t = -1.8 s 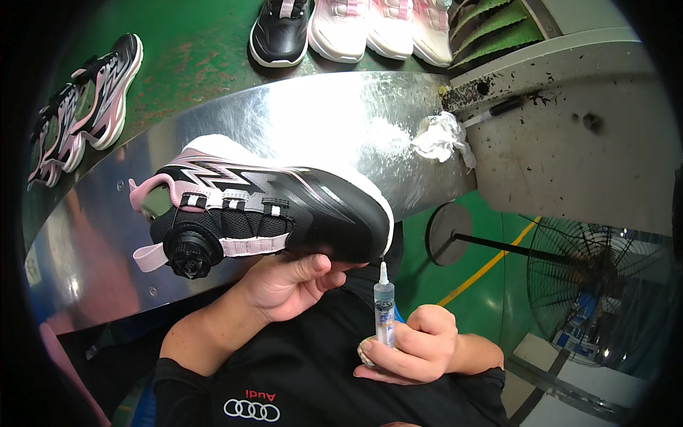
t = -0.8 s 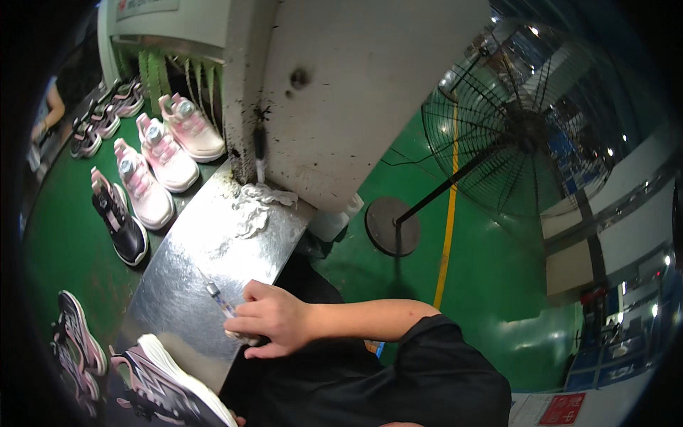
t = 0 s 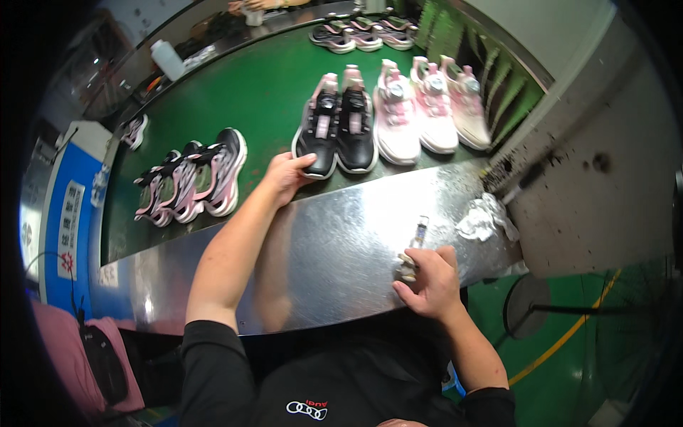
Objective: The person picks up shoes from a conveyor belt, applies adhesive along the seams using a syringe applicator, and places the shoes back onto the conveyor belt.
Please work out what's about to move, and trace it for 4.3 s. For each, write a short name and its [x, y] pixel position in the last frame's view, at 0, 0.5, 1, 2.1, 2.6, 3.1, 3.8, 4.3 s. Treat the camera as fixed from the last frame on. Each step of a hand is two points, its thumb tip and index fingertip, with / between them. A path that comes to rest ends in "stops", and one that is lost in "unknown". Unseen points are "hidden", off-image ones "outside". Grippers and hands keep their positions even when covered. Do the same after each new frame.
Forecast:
clear glue syringe: [417, 239] [427, 237] [427, 238] [409, 262] [357, 283] [324, 279] [341, 281] [355, 288]
black and pink sneaker: [220, 173] [220, 173] [224, 197] [274, 264] [285, 286] [279, 286] [275, 280] [279, 266]
left hand: [312, 153]/[314, 154] [223, 208]/[211, 199] [211, 206]/[207, 192] [231, 214]/[254, 193] [276, 279]/[282, 228] [282, 294]/[282, 240] [269, 278]/[277, 224] [253, 247]/[278, 215]
right hand: [402, 282]/[411, 253] [408, 281]/[417, 252] [407, 275]/[416, 249] [404, 315]/[406, 272] [468, 366]/[379, 302] [435, 341]/[342, 293] [410, 358]/[360, 302] [407, 355]/[369, 308]

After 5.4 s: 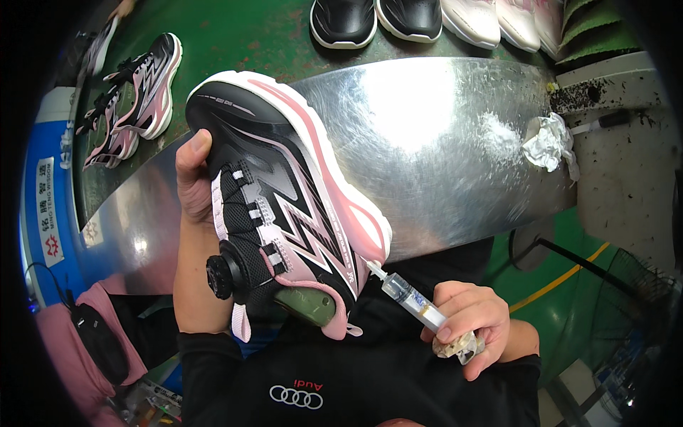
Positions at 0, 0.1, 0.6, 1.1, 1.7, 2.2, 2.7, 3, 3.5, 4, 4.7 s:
clear glue syringe: [415, 303] [415, 303] [410, 293] [387, 279] [382, 290] [381, 318] [447, 372] [473, 372] [480, 354] [467, 348] [462, 331]
black and pink sneaker: [286, 203] [286, 202] [281, 213] [245, 230] [273, 254] [292, 259] [323, 262] [346, 261] [368, 257] [366, 243] [357, 229]
left hand: [193, 134]/[241, 105] [191, 131]/[237, 104] [187, 138]/[222, 115] [164, 224]/[178, 205] [228, 323]/[230, 278] [285, 349]/[294, 284] [349, 339]/[379, 289] [384, 318]/[413, 279] [414, 293]/[428, 259] [419, 288]/[449, 259] [421, 284]/[449, 255]
right hand: [462, 383]/[434, 337] [459, 383]/[434, 336] [447, 370]/[429, 326] [411, 358]/[402, 316] [399, 366]/[395, 326] [404, 396]/[395, 356] outside/[452, 414] outside/[468, 416] [444, 420]/[462, 398] [435, 387]/[445, 380] [429, 363]/[439, 362]

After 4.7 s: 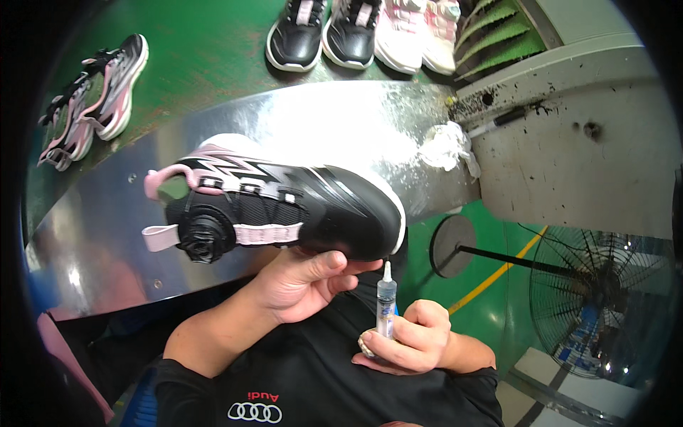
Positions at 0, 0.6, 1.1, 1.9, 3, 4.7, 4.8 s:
clear glue syringe: [385, 310] [371, 189] [353, 176] [359, 168] [408, 206] [254, 207] [252, 211]
black and pink sneaker: [277, 205] [202, 252] [225, 33] [260, 28] stops
black and pink sneaker: [115, 88] [115, 88] [115, 88] [127, 80] [183, 177] [138, 222] [142, 226]
left hand: [336, 259]/[356, 234] [199, 329]/[216, 279] [214, 68]/[216, 69] [131, 95]/[113, 78] [162, 110]/[165, 109] [183, 235]/[179, 145] [177, 234]/[173, 144]
right hand: [362, 347]/[369, 339] [351, 255]/[363, 214] [339, 226]/[349, 192] [338, 220]/[346, 186] [401, 239]/[405, 203] [483, 332]/[298, 238] [459, 336]/[299, 241]

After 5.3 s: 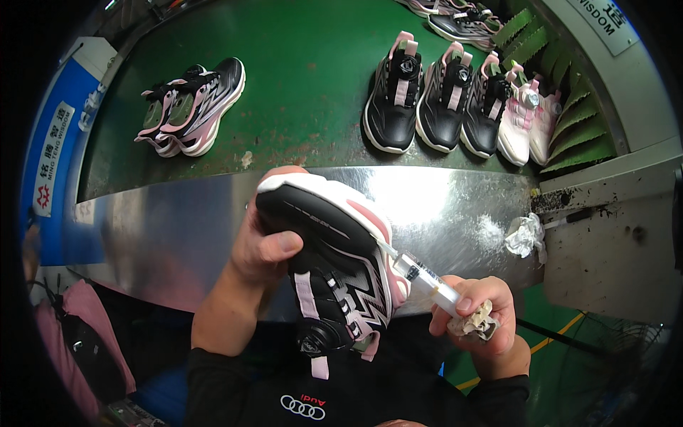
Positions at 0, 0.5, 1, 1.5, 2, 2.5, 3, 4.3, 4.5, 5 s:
clear glue syringe: [429, 283] [422, 297] [423, 324] [421, 326] [416, 320] [401, 307] [392, 315] [464, 383] [467, 378] [454, 372]
black and pink sneaker: [333, 262] [347, 246] [343, 246] [340, 247] [333, 251] [290, 259] [294, 286] [378, 300] [390, 298] [400, 287]
left hand: [294, 244]/[315, 180] [276, 203]/[311, 159] [257, 182]/[300, 164] [256, 168]/[292, 159] [251, 169]/[284, 160] [214, 229]/[224, 215] [231, 327]/[229, 293] [391, 346]/[409, 327] [406, 336]/[421, 317] [422, 322]/[442, 303]
right hand: [508, 359]/[452, 310] [479, 359]/[440, 318] [470, 381]/[442, 347] [460, 383]/[436, 349] [450, 378]/[430, 345] [417, 367]/[413, 332] [403, 375]/[402, 343] outside/[465, 413] outside/[463, 410] [424, 411]/[440, 396]

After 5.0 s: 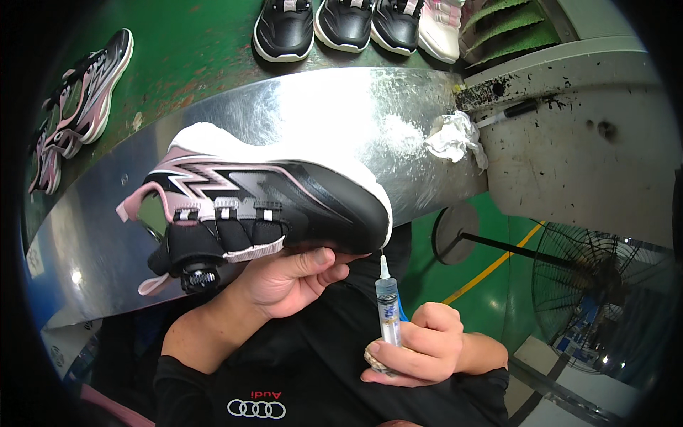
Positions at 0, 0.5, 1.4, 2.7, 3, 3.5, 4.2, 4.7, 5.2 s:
clear glue syringe: [388, 313] [377, 293] [369, 160] [367, 157] [372, 155] [408, 187] [333, 210] [257, 217] [245, 202]
black and pink sneaker: [256, 208] [247, 187] [177, 80] [260, 12] stops
black and pink sneaker: [98, 91] [98, 91] [98, 91] [118, 87] [149, 175] [174, 177] [190, 218] [199, 236] [187, 227]
left hand: [323, 254]/[345, 225] [323, 240]/[342, 214] [144, 160]/[161, 134] [98, 110]/[88, 92] [160, 257]/[107, 208] [133, 117]/[138, 127] [176, 209]/[180, 118] [196, 249]/[188, 149] [182, 237]/[180, 139]
right hand: [365, 367]/[375, 348] [360, 334]/[364, 325] [348, 221]/[357, 183] [349, 215]/[359, 179] [352, 213]/[361, 176] [397, 221]/[405, 186] [552, 334]/[404, 246] [542, 304]/[331, 268] [544, 362]/[323, 260]

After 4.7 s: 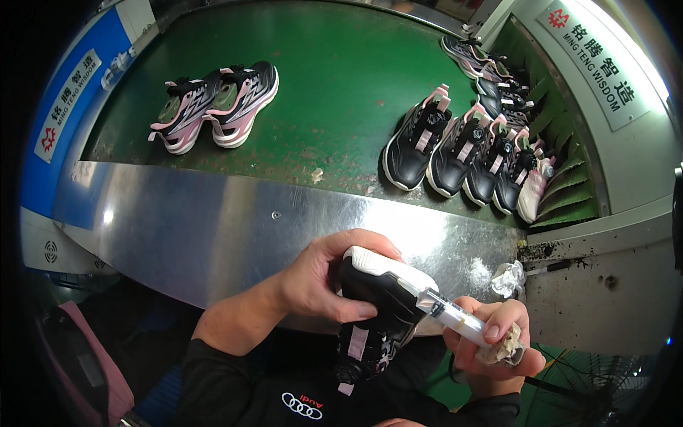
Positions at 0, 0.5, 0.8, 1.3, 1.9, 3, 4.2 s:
clear glue syringe: [456, 318] [457, 312] [459, 314] [447, 305] [432, 323] [422, 354] [401, 337]
black and pink sneaker: [382, 312] [381, 296] [394, 299] [398, 277] [390, 270] [344, 277] [275, 291]
left hand: [368, 317]/[393, 256] [367, 307]/[387, 246] [362, 297]/[382, 234] [345, 261]/[361, 206] [340, 229]/[362, 198] [302, 190]/[331, 190] [223, 304]/[227, 271]
right hand: [543, 355]/[484, 342] [544, 364]/[485, 339] [528, 359]/[479, 338] [503, 362]/[460, 327] [475, 375]/[441, 343] [453, 403]/[433, 375] [408, 390]/[410, 362]

